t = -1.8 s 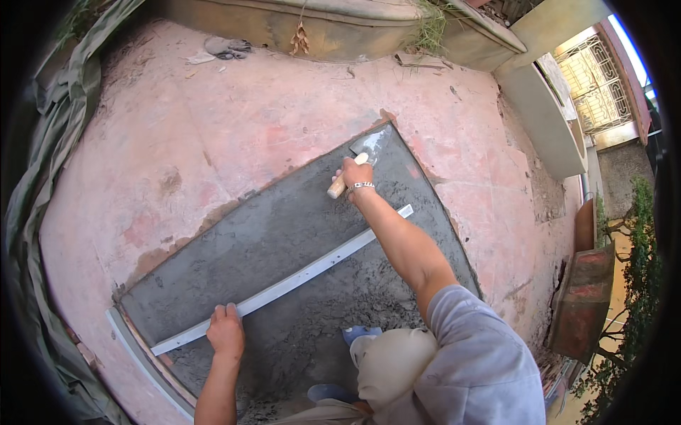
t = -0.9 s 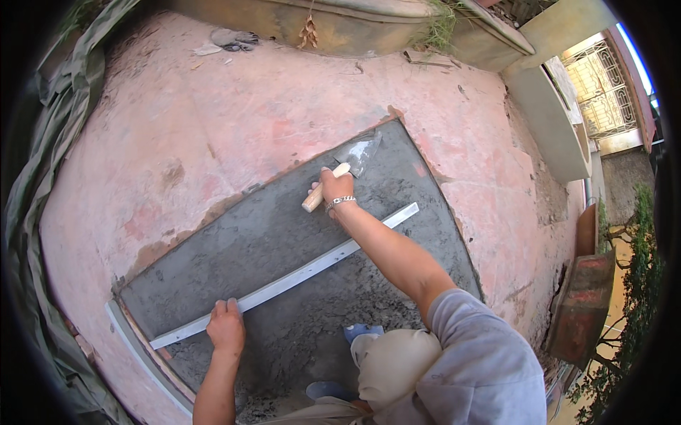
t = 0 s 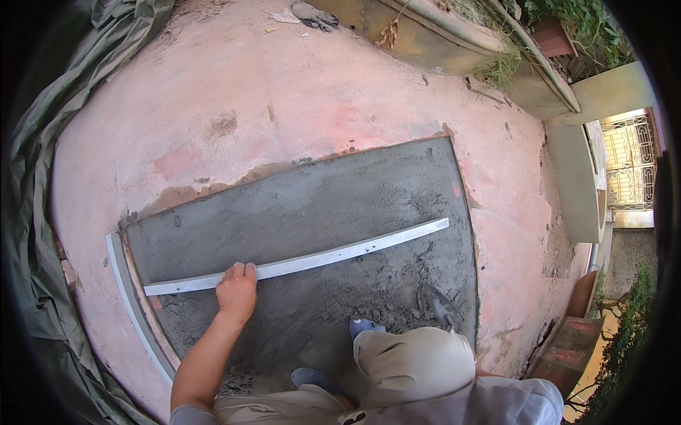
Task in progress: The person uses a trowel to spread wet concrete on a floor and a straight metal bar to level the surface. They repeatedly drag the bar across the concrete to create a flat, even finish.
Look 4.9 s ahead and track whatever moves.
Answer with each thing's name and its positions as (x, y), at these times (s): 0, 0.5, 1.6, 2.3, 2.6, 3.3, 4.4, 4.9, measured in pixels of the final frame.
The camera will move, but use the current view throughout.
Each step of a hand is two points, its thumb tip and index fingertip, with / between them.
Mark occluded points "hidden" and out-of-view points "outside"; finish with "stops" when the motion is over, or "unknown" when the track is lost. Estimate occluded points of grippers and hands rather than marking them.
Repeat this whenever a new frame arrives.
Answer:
pointed trowel with wooden handle: (447, 317) (414, 329) hidden hidden hidden (414, 337) stops
straight aluminium screed bar: (300, 263) (281, 229) (249, 183) (250, 183) (263, 181) (315, 167) (345, 222) (356, 267)
left hand: (249, 278)/(248, 274) (231, 249)/(229, 235) (202, 202)/(202, 198) (203, 204)/(201, 197) (198, 208)/(196, 202) (232, 200)/(230, 183) (260, 243)/(259, 225) (283, 273)/(286, 260)
right hand: (441, 351)/(452, 346) (428, 327)/(437, 324) (374, 152)/(365, 143) (373, 159)/(361, 145) (368, 159)/(362, 149) (396, 149)/(392, 147) (422, 214)/(417, 208) (435, 266)/(432, 257)

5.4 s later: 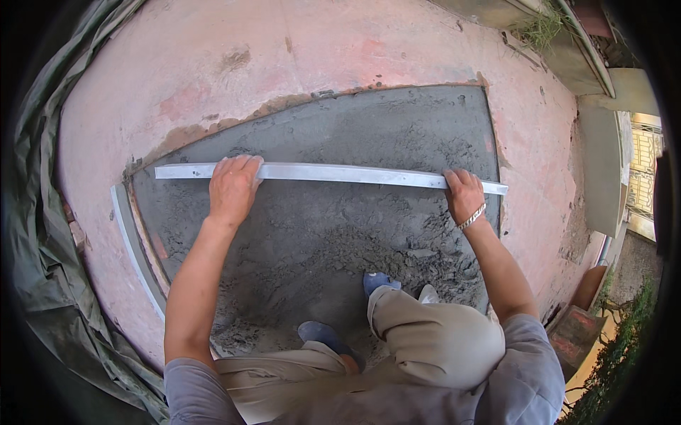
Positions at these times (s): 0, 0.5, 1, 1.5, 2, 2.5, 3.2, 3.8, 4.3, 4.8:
pointed trowel with wooden handle: (429, 295) (429, 295) (429, 295) (429, 295) (429, 295) (429, 295) (429, 295) (429, 295) (429, 295) (448, 280)
straight aluminium screed bar: (338, 173) (323, 242) (256, 150) (267, 213) (276, 251) (281, 278) (289, 260) (312, 223) (314, 206) (284, 229)
left hand: (256, 177)/(257, 159) (258, 274)/(255, 261) (200, 176)/(202, 170) (219, 253)/(217, 244) (237, 293)/(231, 281) (251, 321)/(243, 309) (244, 310)/(236, 297) (235, 291)/(228, 275) (232, 284)/(222, 269) (236, 279)/(227, 273)
right hand: (451, 186)/(448, 173) (424, 205)/(414, 196) (395, 121)/(382, 108) (398, 144)/(384, 134) (390, 166)/(374, 157) (369, 187)/(354, 181) (392, 175)/(373, 168) (401, 173)/(394, 147) (444, 335)/(452, 319) (437, 313)/(447, 307)

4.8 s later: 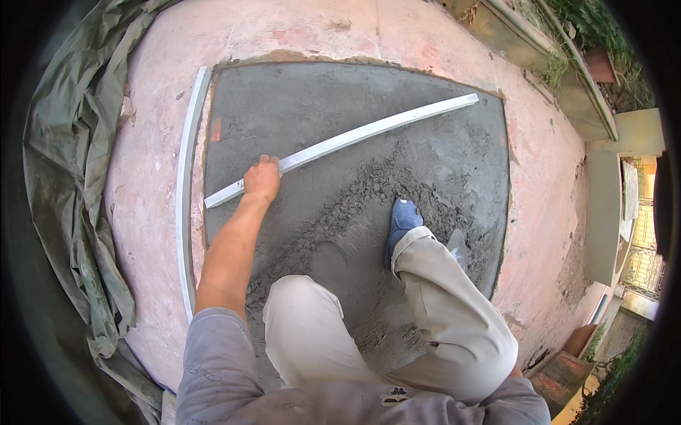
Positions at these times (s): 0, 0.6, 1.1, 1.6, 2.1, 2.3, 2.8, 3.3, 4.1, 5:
pointed trowel with wooden handle: (459, 253) (480, 231) (410, 118) (402, 149) (351, 182) (408, 181) (410, 207) (358, 163) (375, 140) (310, 210)
straight aluminium screed bar: (340, 141) (70, 142) (156, 37) (198, 27) outside (185, 50) (115, 215) (110, 248) (117, 263) (84, 203)
left hand: (278, 174)/(272, 166) (89, 206)/(82, 181) (222, 141)/(213, 114) (266, 137)/(256, 116) (290, 126)/(278, 106) (238, 164)/(229, 142) (188, 238)/(178, 225) (180, 255)/(168, 243) (171, 264)/(160, 254) (198, 212)/(186, 189)
right hand: (440, 299)/(449, 297) (465, 274)/(475, 271) (379, 164)/(392, 149) (379, 182)/(387, 180) (354, 214)/(362, 205) (398, 218)/(403, 213) (398, 224)/(409, 223) (360, 194)/(372, 186) (378, 145)/(390, 148) (325, 219)/(330, 232)

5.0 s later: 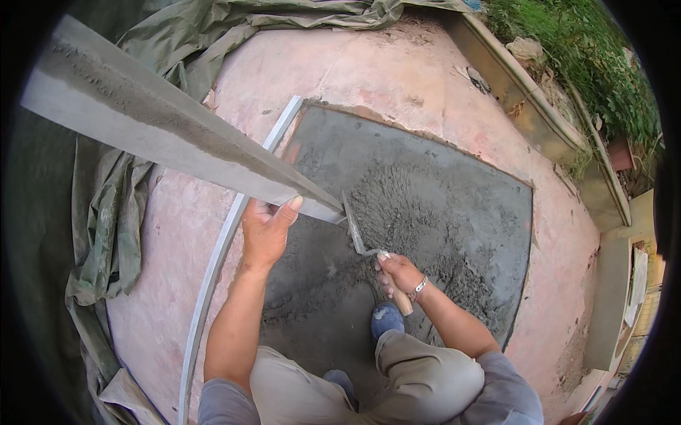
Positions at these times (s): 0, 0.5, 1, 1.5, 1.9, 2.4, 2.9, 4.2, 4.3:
pointed trowel with wooden handle: (364, 246) (412, 254) (377, 281) (340, 171) (341, 182) (344, 146) (316, 218) (418, 223) (408, 230)
straight aluminium screed bar: (186, 136) (166, 237) (141, 273) (130, 287) (125, 296) (125, 296) (126, 289) (146, 304) (146, 303)
left hand: (298, 198)/(288, 178) (200, 249)/(186, 236) (181, 279)/(168, 269) (166, 288)/(153, 278) (160, 294)/(146, 284) (158, 297)/(143, 286) (170, 290)/(153, 278) (166, 308)/(152, 293) (167, 308)/(153, 292)
right hand: (381, 253)/(380, 266) (418, 273)/(429, 268) (390, 290)/(397, 290) (348, 193)/(347, 176) (353, 187)/(363, 182) (349, 150)/(359, 154) (327, 220)/(337, 219) (429, 229)/(429, 242) (416, 236)/(418, 248)

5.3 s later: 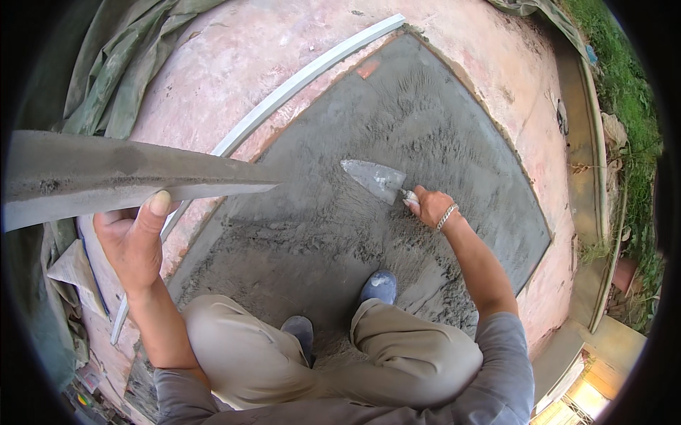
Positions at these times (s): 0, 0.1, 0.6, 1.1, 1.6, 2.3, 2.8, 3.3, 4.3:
pointed trowel with wooden handle: (392, 187) (400, 174) (440, 171) (336, 213) (354, 158) (432, 144) (467, 215) (463, 257) (461, 307)
straight aluminium screed bar: (122, 175) (121, 173) (96, 197) (92, 197) (95, 174) (94, 190) (139, 157) (536, 105) (451, 97)
left hand: (159, 197)/(144, 166) (159, 197)/(145, 167) (128, 219)/(113, 191) (130, 214)/(113, 186) (139, 197)/(129, 175) (131, 205)/(121, 186) (192, 184)/(181, 145) (531, 187)/(527, 154) (466, 103)/(442, 52)
right hand: (409, 203)/(420, 197) (416, 187)/(427, 183) (440, 191)/(452, 192) (355, 234)/(366, 222) (370, 174)/(382, 168) (435, 156)/(445, 162) (475, 229)/(460, 235) (480, 275)/(461, 283) (453, 313)/(446, 317)

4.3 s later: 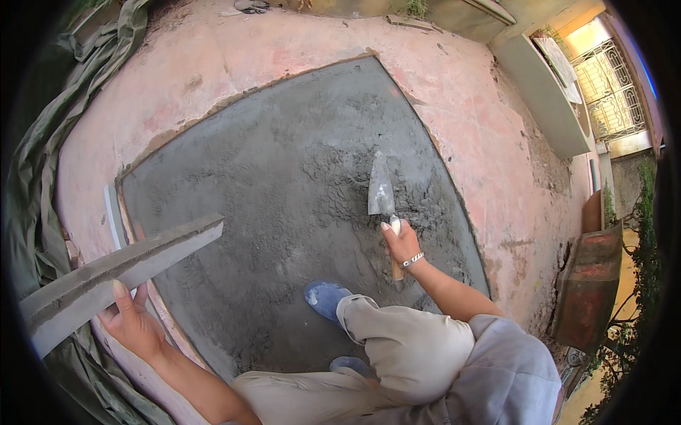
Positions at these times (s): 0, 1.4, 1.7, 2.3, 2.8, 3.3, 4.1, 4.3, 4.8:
pointed trowel with wooden handle: (384, 209) (382, 142) (397, 121) (348, 121) (302, 137) (371, 125) (305, 206) (363, 245) (358, 275)
straight aluminium screed bar: (117, 276) (122, 296) (121, 296) (117, 316) (117, 315) (120, 301) (77, 338) (82, 312) (139, 197)
left hand: (113, 282)/(93, 272) (113, 307)/(97, 297) (112, 309)/(97, 299) (111, 326)/(96, 317) (114, 323)/(98, 314) (117, 310)/(101, 303) (115, 337)/(100, 328) (143, 352)/(132, 346) (181, 344)/(164, 338)
right hand: (384, 224)/(390, 229) (379, 163)/(385, 156) (396, 142)/(406, 141) (343, 132)/(353, 136) (302, 153)/(314, 150) (373, 142)/(384, 140) (327, 227)/(337, 220) (381, 263)/(389, 256) (363, 270)/(368, 256)

